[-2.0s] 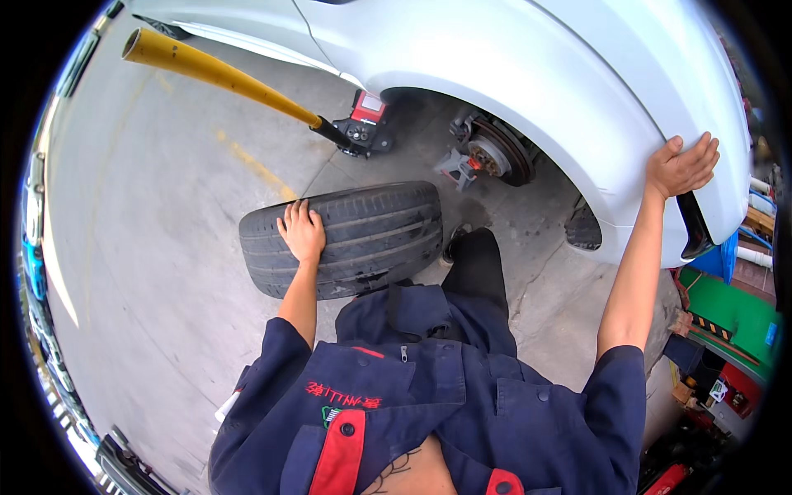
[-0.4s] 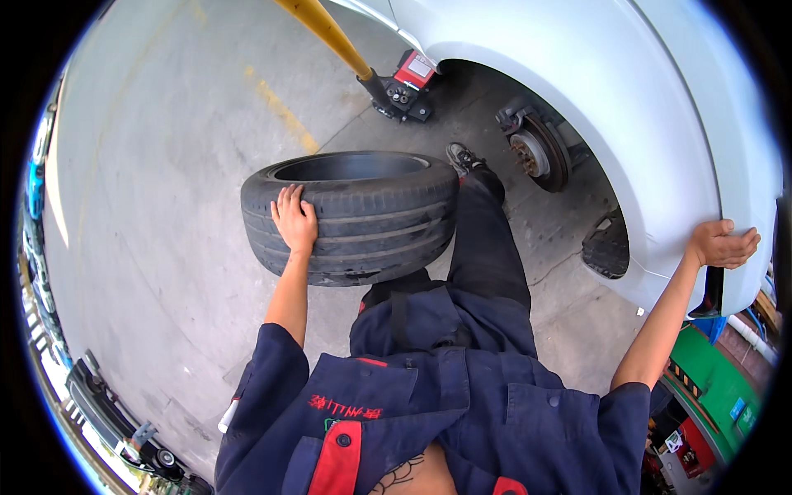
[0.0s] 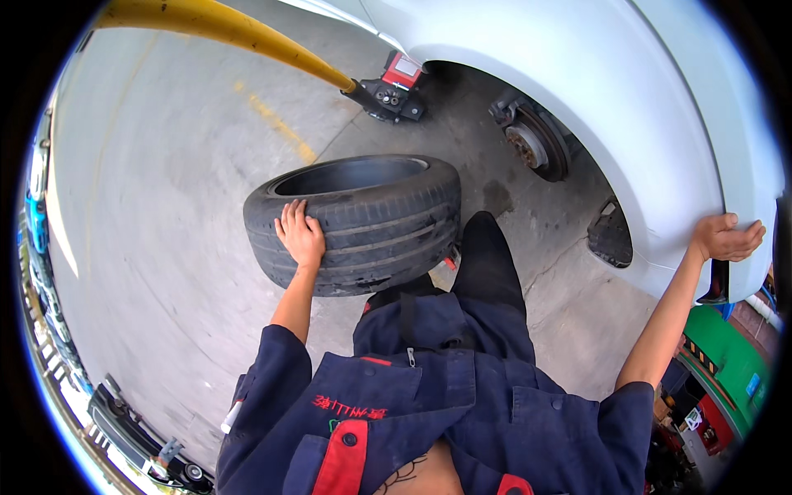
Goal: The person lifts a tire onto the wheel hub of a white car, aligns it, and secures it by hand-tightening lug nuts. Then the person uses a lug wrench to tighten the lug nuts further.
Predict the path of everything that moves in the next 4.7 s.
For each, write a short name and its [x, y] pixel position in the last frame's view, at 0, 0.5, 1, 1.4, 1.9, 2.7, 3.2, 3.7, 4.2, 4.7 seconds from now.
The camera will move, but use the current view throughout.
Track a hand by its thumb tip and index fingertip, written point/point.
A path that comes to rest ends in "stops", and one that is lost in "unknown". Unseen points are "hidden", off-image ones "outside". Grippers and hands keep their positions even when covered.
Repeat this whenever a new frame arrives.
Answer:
black tire on alloy wheel: [353, 224] [381, 207] [449, 215] [498, 240] [523, 245] [477, 220] [476, 222] [492, 200] [505, 201] [510, 192]
left hand: [308, 217]/[303, 201] [409, 187]/[390, 166] [497, 182]/[476, 176] [512, 208]/[493, 207] [533, 212]/[519, 205] [505, 182]/[489, 178] [495, 208]/[480, 204] [520, 194]/[509, 185] [532, 159]/[535, 150] [491, 169]/[487, 129]
right hand: [735, 213]/[757, 218] [740, 225]/[762, 230] [738, 226]/[759, 230] [741, 231]/[762, 235] [552, 225]/[552, 214] [527, 191]/[523, 198] [504, 217]/[504, 222] [527, 206]/[525, 209] [545, 195]/[552, 189] [540, 199]/[560, 209]

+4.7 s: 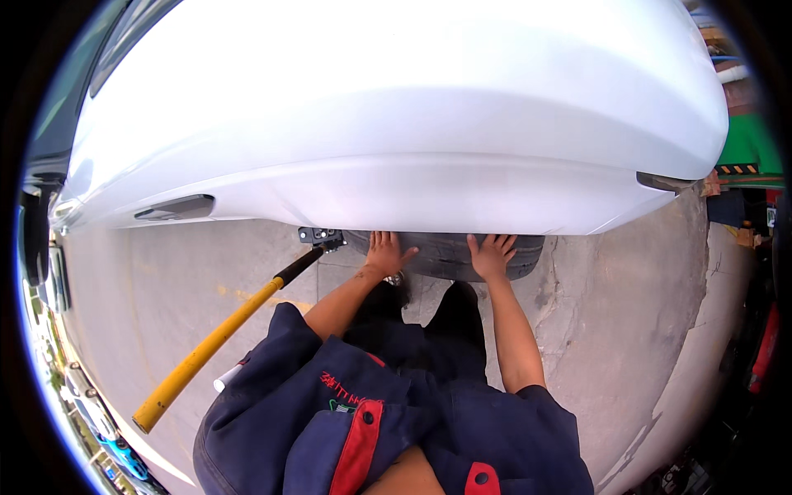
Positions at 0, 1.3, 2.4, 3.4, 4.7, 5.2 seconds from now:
black tire on alloy wheel: [443, 251] [466, 214] [454, 218] [457, 171] [488, 166] [497, 166]
left hand: [415, 248]/[390, 220] [419, 199]/[410, 177] [416, 182]/[414, 167] unknown
right hand: [468, 236]/[495, 222] [518, 216]/[532, 201] [518, 235]/[517, 228] [467, 233]/[465, 228] [475, 220]/[469, 212] [481, 222]/[473, 215]

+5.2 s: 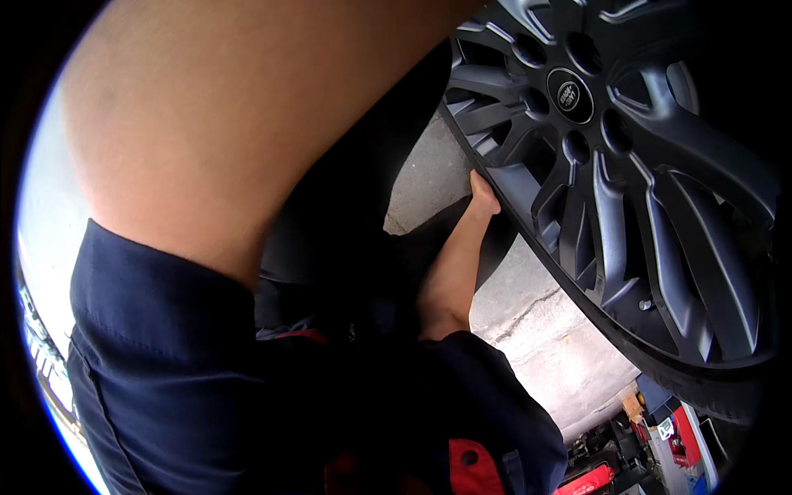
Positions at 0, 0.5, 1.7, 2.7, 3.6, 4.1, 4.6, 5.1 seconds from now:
black tire on alloy wheel: [606, 155] [618, 119] [667, 132] [659, 79] hidden [620, 52] [603, 63] [578, 91]
right hand: [506, 190]/[505, 170] [499, 193]/[498, 175] [739, 208]/[713, 211] [705, 250]/[698, 249] [479, 191]/[475, 179] [505, 180]/[505, 159] [501, 182]/[502, 168] [498, 178]/[502, 160]

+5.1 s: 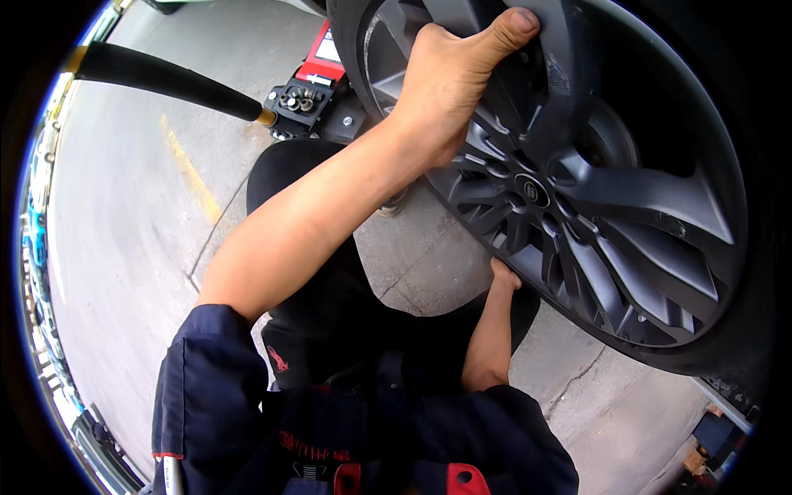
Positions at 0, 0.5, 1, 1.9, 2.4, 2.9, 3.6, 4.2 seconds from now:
black tire on alloy wheel: [557, 173] [594, 210] [620, 219] [570, 152] [566, 151] [559, 182] [578, 189] [569, 190]
left hand: [532, 18]/[535, 59] [468, 157]/[502, 163] [504, 265]/[521, 266] [467, 36]/[418, 72] unknown
right hand: [519, 266]/[520, 249] [522, 276]/[519, 260] [529, 288]/[525, 276] [538, 282]/[538, 265] [531, 285]/[529, 267] [533, 271]/[533, 259] [532, 270]/[533, 259] [534, 267]/[534, 252]

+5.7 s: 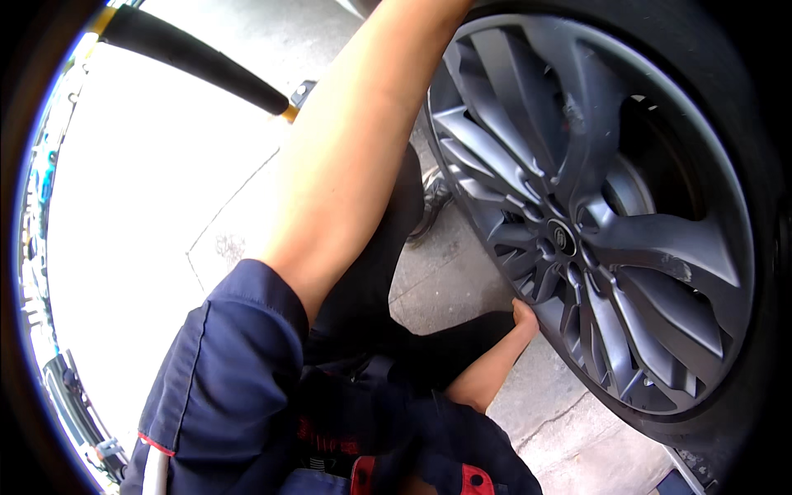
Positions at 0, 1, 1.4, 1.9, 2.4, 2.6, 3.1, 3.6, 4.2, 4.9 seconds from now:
black tire on alloy wheel: [600, 217] [600, 184] [609, 196] [600, 213] [601, 209] [606, 207] [610, 213] [604, 193] [595, 205] [599, 206]
right hand: [529, 320]/[525, 311] [536, 309]/[534, 296] [691, 463]/[712, 442] [703, 452]/[717, 438] [715, 455]/[728, 428] [711, 458]/[725, 436] stops

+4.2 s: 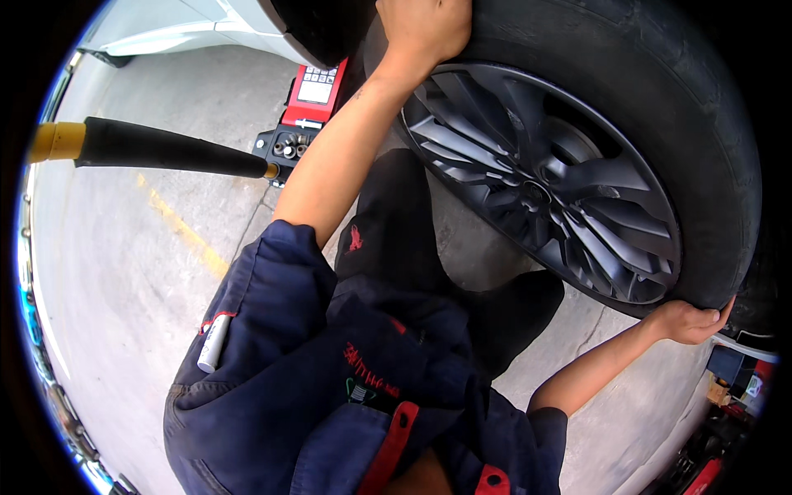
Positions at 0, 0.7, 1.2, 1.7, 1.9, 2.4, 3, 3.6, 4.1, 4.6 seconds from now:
black tire on alloy wheel: [557, 161] [560, 161] [563, 160] [557, 155] [559, 163] [560, 158] [562, 140] stops
handful of silver lug nuts: [291, 147] [291, 147] [291, 147] [291, 147] [297, 146] [306, 144] [448, 254] [457, 278] stops
single silver lug nut: hidden hidden hidden hidden hidden hidden hidden [458, 245] [522, 197] [516, 194]
left hand: outside outside [500, 0]/outside [328, 143]/[300, 132] [329, 145]/[314, 136] [330, 147]/[321, 135] [441, 190]/[456, 214] [466, 249]/[458, 256] [457, 269]/[453, 257] [456, 271]/[453, 261]
right hand: [720, 318]/[730, 291] [714, 317]/[723, 295] [708, 317]/[718, 296] [708, 321]/[716, 302] [708, 322]/[716, 307] [708, 319]/[716, 302] [562, 252]/[580, 233] [458, 256]/[462, 241] [521, 197]/[518, 197] [524, 202]/[515, 192]

